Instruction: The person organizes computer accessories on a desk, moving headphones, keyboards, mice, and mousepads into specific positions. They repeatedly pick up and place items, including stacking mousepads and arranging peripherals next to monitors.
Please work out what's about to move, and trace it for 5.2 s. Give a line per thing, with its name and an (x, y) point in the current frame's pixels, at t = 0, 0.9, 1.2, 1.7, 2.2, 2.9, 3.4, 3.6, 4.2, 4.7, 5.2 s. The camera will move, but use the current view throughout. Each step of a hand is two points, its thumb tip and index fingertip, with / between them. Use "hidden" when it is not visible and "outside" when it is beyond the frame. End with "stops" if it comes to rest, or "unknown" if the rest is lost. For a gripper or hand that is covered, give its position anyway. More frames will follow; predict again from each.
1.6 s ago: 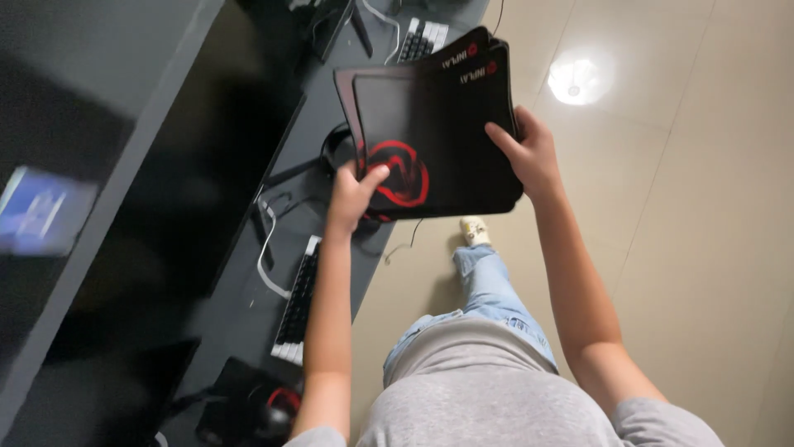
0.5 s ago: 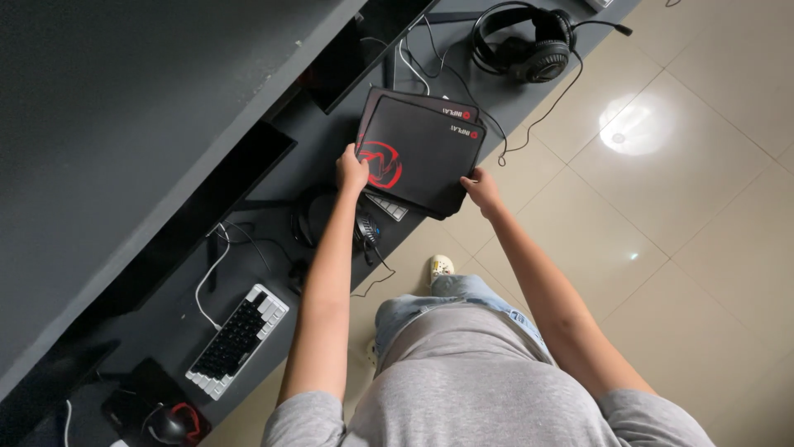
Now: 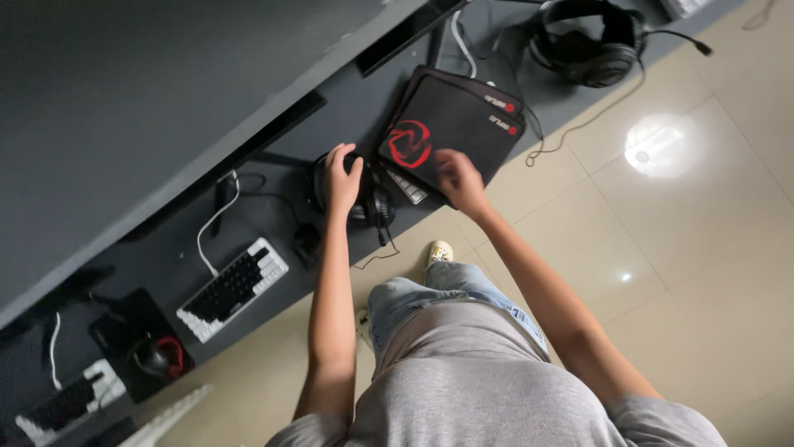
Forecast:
black headset: (352, 189) (380, 219) (376, 228) (371, 240) (303, 217) outside outside outside (176, 32) stops
black and white keyboard: (232, 289) (232, 289) (232, 289) (232, 289) (232, 289) (232, 289) (232, 289) (232, 289) (232, 289) (232, 289) (329, 193)
left hand: (362, 161)/(354, 148) (410, 246)/(377, 224) (408, 257)/(372, 238) (395, 278)/(364, 254) (354, 256)/(293, 231) outside unknown
right hand: (443, 177)/(439, 154) (418, 249)/(406, 214) (416, 262)/(401, 226) (411, 264)/(401, 225) (353, 255)/(347, 195) unknown

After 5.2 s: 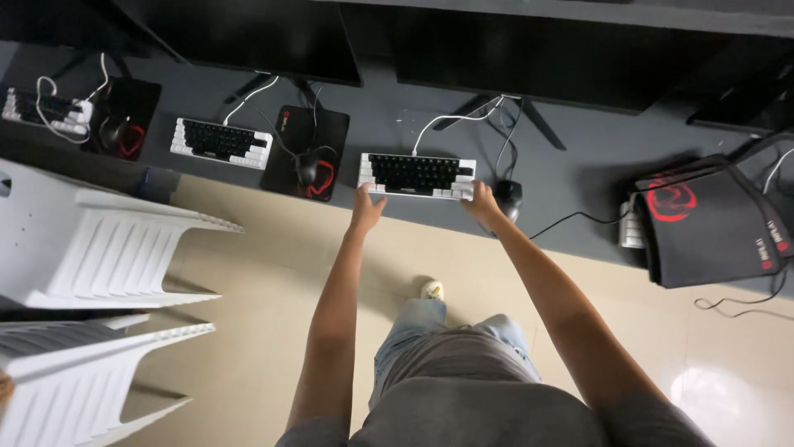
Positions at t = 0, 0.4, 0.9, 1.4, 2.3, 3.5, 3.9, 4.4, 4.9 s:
black and white keyboard: (417, 175) (413, 168) (414, 162) (422, 167) (524, 236) stops
black mousepad with red logo: hidden hidden hidden hidden hidden (569, 217) (573, 224) (569, 278) (580, 283)
left hand: (388, 197)/(373, 180) (380, 196)/(357, 183) (375, 194)/(360, 184) (380, 199)/(368, 189) (467, 261)/(472, 262) (525, 253)/(523, 251) (526, 241)/(522, 244) (570, 264)/(573, 249) (484, 221)/(469, 198)
right hand: (461, 201)/(475, 180) (460, 202)/(466, 195) (465, 202)/(476, 198) (468, 211)/(480, 205) (501, 270)/(496, 264) (593, 234)/(591, 237) (619, 249)/(607, 239) (608, 266)/(614, 235) (583, 258)/(593, 241)

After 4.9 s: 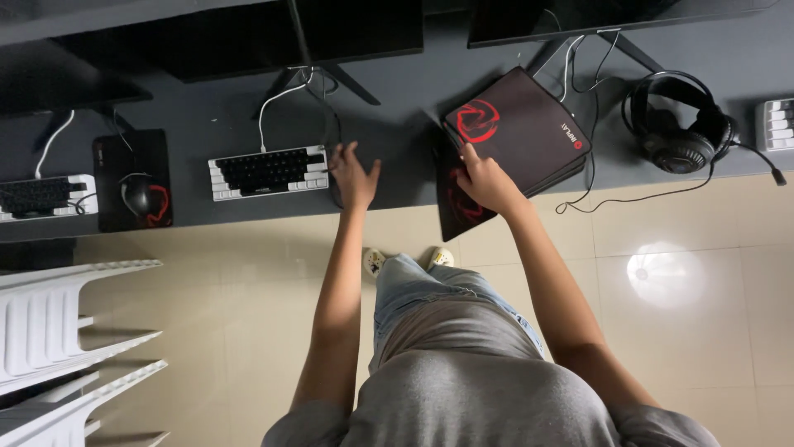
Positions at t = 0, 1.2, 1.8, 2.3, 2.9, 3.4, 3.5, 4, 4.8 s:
black mousepad with red logo: (462, 199) (446, 159) (423, 156) (437, 159) (441, 161) (445, 150) (443, 149) (441, 149) (434, 141)
black wired mouse: (340, 184) (398, 172) (398, 163) (429, 171) (437, 172) (431, 157) stops
left hand: (377, 162)/(352, 142) (412, 184)/(397, 151) (406, 166)/(393, 147) (441, 186)/(426, 156) (448, 191)/(431, 157) (443, 217)/(443, 214) (425, 219)/(425, 211) (411, 207)/(409, 209) (407, 202)/(405, 203)
right hand: (457, 173)/(464, 154) (453, 168)/(454, 144) (464, 179)/(476, 158) (477, 204)/(479, 197) (478, 209)/(483, 199) (479, 200)/(490, 178) (480, 196)/(490, 175) (481, 195)/(492, 171) (469, 196)/(473, 181)

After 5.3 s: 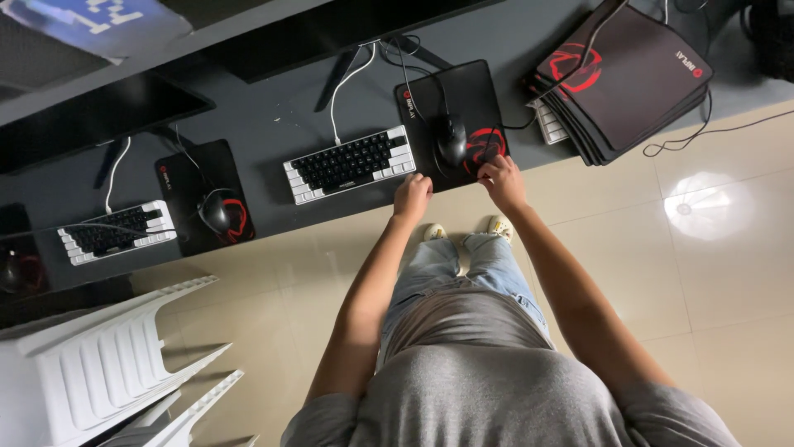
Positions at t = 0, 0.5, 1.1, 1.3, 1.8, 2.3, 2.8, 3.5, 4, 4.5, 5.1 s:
stack of black mousepads: (623, 79) (623, 79) (623, 79) (623, 79) (623, 79) (623, 79) (623, 79) (581, 51) (558, 66) (495, 54) (544, 4)
left hand: (429, 191)/(427, 191) (383, 185)/(372, 175) (345, 188)/(311, 190) (344, 188)/(307, 193) (346, 194)/(306, 192) (435, 191)/(437, 182) (486, 174)/(488, 165) (490, 133)/(477, 137) (468, 129)/(453, 130) (430, 119)/(409, 117) (424, 95)/(393, 72)
right hand: (478, 181)/(480, 177) (436, 188)/(436, 176) (423, 177)/(427, 157) (421, 178)/(424, 158) (418, 176)/(422, 156) (443, 184)/(442, 179) (539, 145)/(530, 143) (566, 79)/(581, 63) (536, 101)/(549, 95) (496, 91)/(504, 94) (516, 87)/(524, 95)

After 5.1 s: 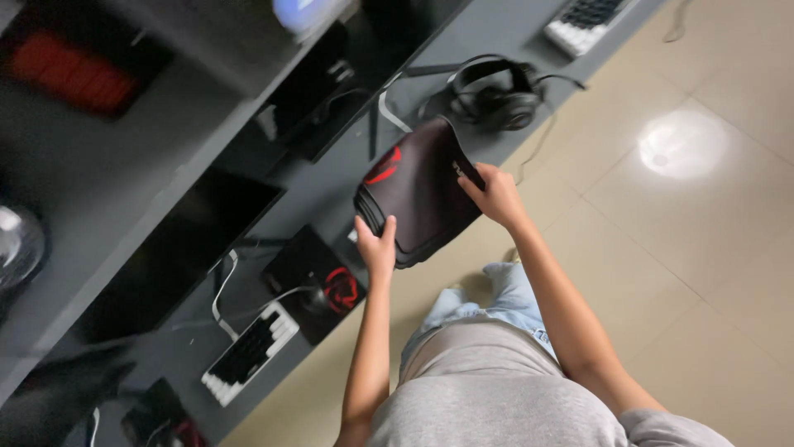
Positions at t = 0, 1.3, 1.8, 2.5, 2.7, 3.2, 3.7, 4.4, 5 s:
stack of black mousepads: (418, 190) (620, 5) outside (562, 46) (563, 67) (474, 139) stops
black headset: (496, 93) (496, 93) (496, 93) (496, 93) (496, 93) (496, 93) (387, 221) (411, 195) (393, 174)
left hand: (392, 217)/(359, 211) (486, 112)/(467, 112) (484, 96)/(455, 92) (503, 163)/(481, 160) (514, 178)/(502, 171) (438, 263)/(421, 260) (442, 215)/(400, 213) (446, 211)/(409, 212) (424, 199)/(376, 192)
right hand: (461, 179)/(472, 180) (577, 92)/(588, 103) (565, 73)/(569, 76) (566, 117)/(574, 77) (552, 139)/(549, 104) (446, 247)/(423, 227) (439, 215)/(433, 202) (458, 198)/(453, 167) (437, 187)/(431, 134)

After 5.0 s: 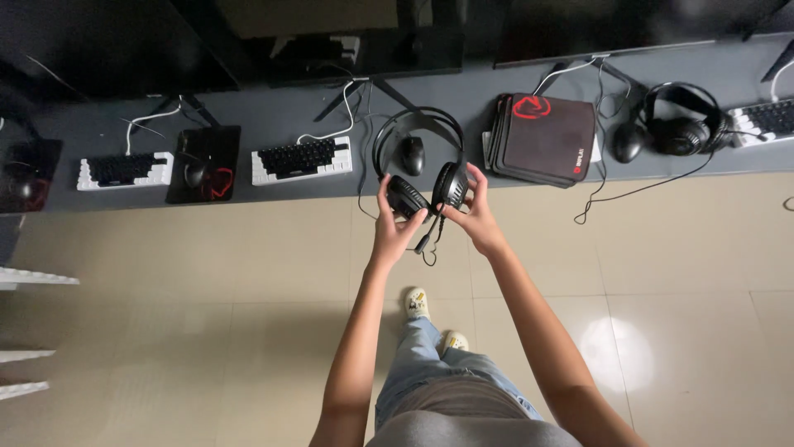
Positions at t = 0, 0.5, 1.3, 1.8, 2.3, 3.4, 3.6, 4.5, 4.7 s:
black headset: (421, 161) outside outside outside outside hidden hidden hidden hidden
black and white keyboard: (301, 160) (301, 160) (301, 160) (301, 160) (301, 160) (331, 197) (331, 204) (330, 217) (329, 218)
left hand: (423, 211)/(388, 176) (400, 39)/outside outside outside outside (298, 215)/(274, 213) (295, 220)/(276, 219) (287, 232)/(277, 227) (285, 233)/(276, 229)
right hand: (440, 210)/(467, 165) (428, 19)/outside outside outside outside (369, 192)/(379, 173) (367, 199)/(379, 187) (362, 215)/(379, 205) (359, 217)/(377, 208)

